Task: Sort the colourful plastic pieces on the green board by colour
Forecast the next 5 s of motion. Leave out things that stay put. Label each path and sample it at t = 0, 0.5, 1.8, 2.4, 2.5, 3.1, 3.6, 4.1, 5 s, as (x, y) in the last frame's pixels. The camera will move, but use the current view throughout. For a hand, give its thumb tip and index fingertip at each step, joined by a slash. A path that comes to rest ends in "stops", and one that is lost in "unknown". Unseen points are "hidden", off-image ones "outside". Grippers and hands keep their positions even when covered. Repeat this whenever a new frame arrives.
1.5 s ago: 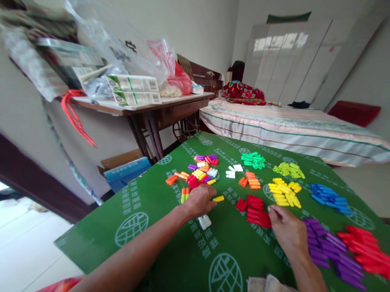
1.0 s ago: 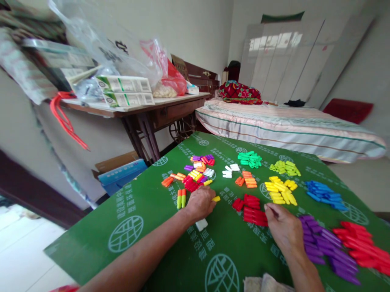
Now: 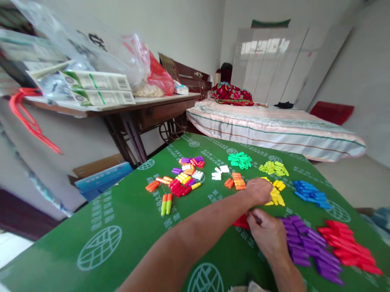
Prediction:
pair of lime green pieces: (166, 208) (166, 208) (166, 208) (166, 208) (166, 208) (165, 211) (202, 225) (216, 218) hidden
pair of orange pieces: (167, 197) (167, 197) (167, 197) (167, 197) (167, 197) (171, 197) (212, 220) (239, 216) (250, 204)
left hand: (269, 196)/(266, 194) (219, 190)/(218, 188) (260, 179)/(255, 176) (210, 172)/(210, 174) (189, 180)/(188, 181) (170, 204)/(169, 197) (203, 230)/(215, 213) (219, 222)/(224, 205) (241, 181)/(239, 180)
right hand: (250, 213)/(250, 223) (247, 211)/(248, 221) (246, 209)/(245, 219) (244, 210)/(246, 221) (243, 211)/(245, 222) (242, 212)/(244, 221) (222, 222)/(221, 216) (242, 206)/(240, 210) (254, 198)/(250, 202)

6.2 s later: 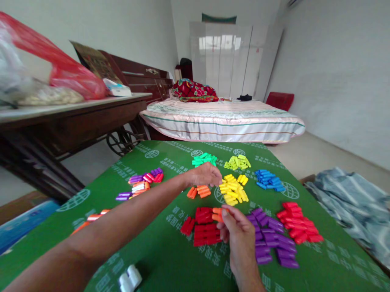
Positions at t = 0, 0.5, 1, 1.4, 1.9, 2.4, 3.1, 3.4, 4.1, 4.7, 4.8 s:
pair of orange pieces: (218, 215) (201, 224) (200, 184) (199, 188) (199, 188) (199, 188) (199, 188) (199, 188) hidden hidden hidden
bunch of dark red pieces: hidden hidden hidden hidden (137, 227) (140, 227) (208, 228) (203, 233) (203, 233) hidden hidden
left hand: (221, 183)/(220, 186) (203, 220)/(201, 221) (199, 182)/(198, 184) (154, 184)/(157, 188) (132, 235)/(127, 233) (138, 234)/(136, 233) (211, 250)/(210, 226) (197, 255)/(194, 238) outside outside outside
right hand: (224, 209)/(222, 207) (211, 219)/(210, 212) (215, 219)/(213, 218) (211, 225)/(212, 222) (205, 232)/(208, 227) (212, 226)/(214, 221) (222, 219)/(223, 215) (223, 218)/(224, 218) (216, 229)/(222, 225) (188, 254)/(188, 253) (169, 273)/(173, 263)

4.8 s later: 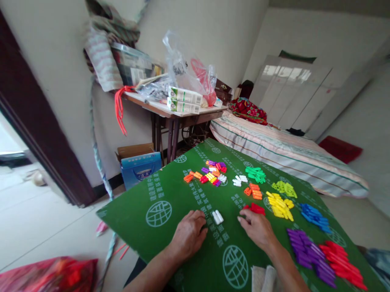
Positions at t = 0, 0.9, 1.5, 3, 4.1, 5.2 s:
pair of white pieces: (218, 217) (234, 178) (237, 173) stops
pair of bright red pieces: (223, 170) (223, 170) (223, 170) (248, 177) (231, 205) (230, 212)
left hand: (204, 229)/(206, 230) (210, 199)/(210, 199) (211, 196)/(212, 198) (211, 194)/(212, 195) (210, 190)/(210, 194) (212, 188)/(212, 190)
right hand: (240, 218)/(237, 216) (235, 181)/(234, 179) (237, 174)/(237, 174) (251, 181)/(246, 178) (237, 212)/(231, 201) (233, 218)/(225, 212)

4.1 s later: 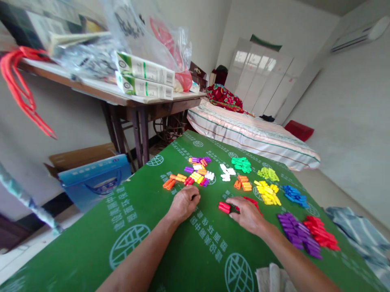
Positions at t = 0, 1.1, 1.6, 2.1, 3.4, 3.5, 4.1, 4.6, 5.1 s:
pair of bright red pieces: (224, 208) (228, 217) (325, 219) (324, 221) hidden hidden hidden hidden hidden
pair of bright red pieces: (190, 182) (190, 182) (190, 182) (190, 182) hidden hidden (302, 237) (337, 250) (343, 256)
left hand: (198, 196)/(199, 200) (201, 193)/(200, 195) (202, 192)/(200, 193) (202, 192)/(200, 193) (169, 186)/(168, 178) (170, 186)/(170, 179) (178, 180)/(176, 177) (178, 181)/(177, 179) (177, 185)/(178, 183)
right hand: (232, 215)/(224, 203) (229, 223)/(219, 219) (327, 223)/(314, 211) (332, 228)/(318, 215) (189, 191)/(184, 193) (190, 199)/(185, 200) (305, 242)/(294, 229) (336, 253)/(328, 248) (296, 240)/(291, 233)

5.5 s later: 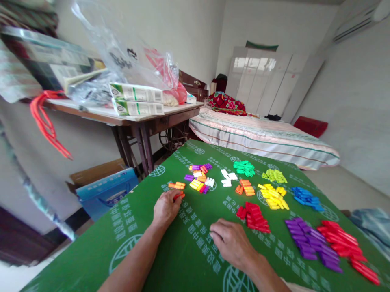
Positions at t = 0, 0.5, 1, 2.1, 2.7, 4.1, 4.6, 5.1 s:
pair of orange pieces: (179, 196) (186, 196) (189, 197) (191, 194) stops
pair of orange pieces: (202, 179) (202, 179) (202, 179) (202, 179) (202, 179) (204, 177) (233, 182) (240, 191)
left hand: (179, 197)/(182, 195) (185, 199)/(186, 193) (187, 202)/(190, 197) (235, 181)/(238, 179) (234, 177)/(236, 175) (200, 180)/(202, 179) (234, 186)/(230, 186) (239, 196)/(235, 194)
right hand: (215, 232)/(212, 238) (215, 229)/(212, 234) (215, 226)/(214, 235) (215, 225)/(210, 229) (215, 224)/(210, 229) (215, 225)/(212, 230) (215, 224)/(210, 228) (214, 225)/(208, 229)

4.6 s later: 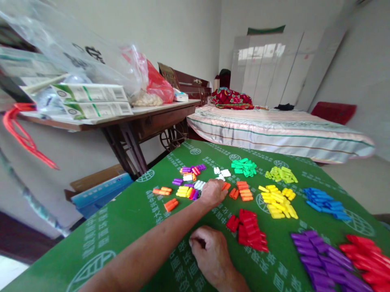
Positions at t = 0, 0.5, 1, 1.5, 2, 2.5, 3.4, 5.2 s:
pair of orange pieces: (171, 205) (171, 205) (171, 205) (171, 205) (171, 205) (171, 205) (171, 206) (224, 198)
pair of orange pieces: (225, 187) (232, 197) (234, 196) (235, 196) (237, 197) stops
left hand: (226, 192)/(223, 191) (231, 203)/(228, 201) (234, 204)/(233, 202) (234, 203)/(232, 199) (235, 205)/(234, 203) (198, 198)/(199, 198) (171, 209)/(171, 207) unknown

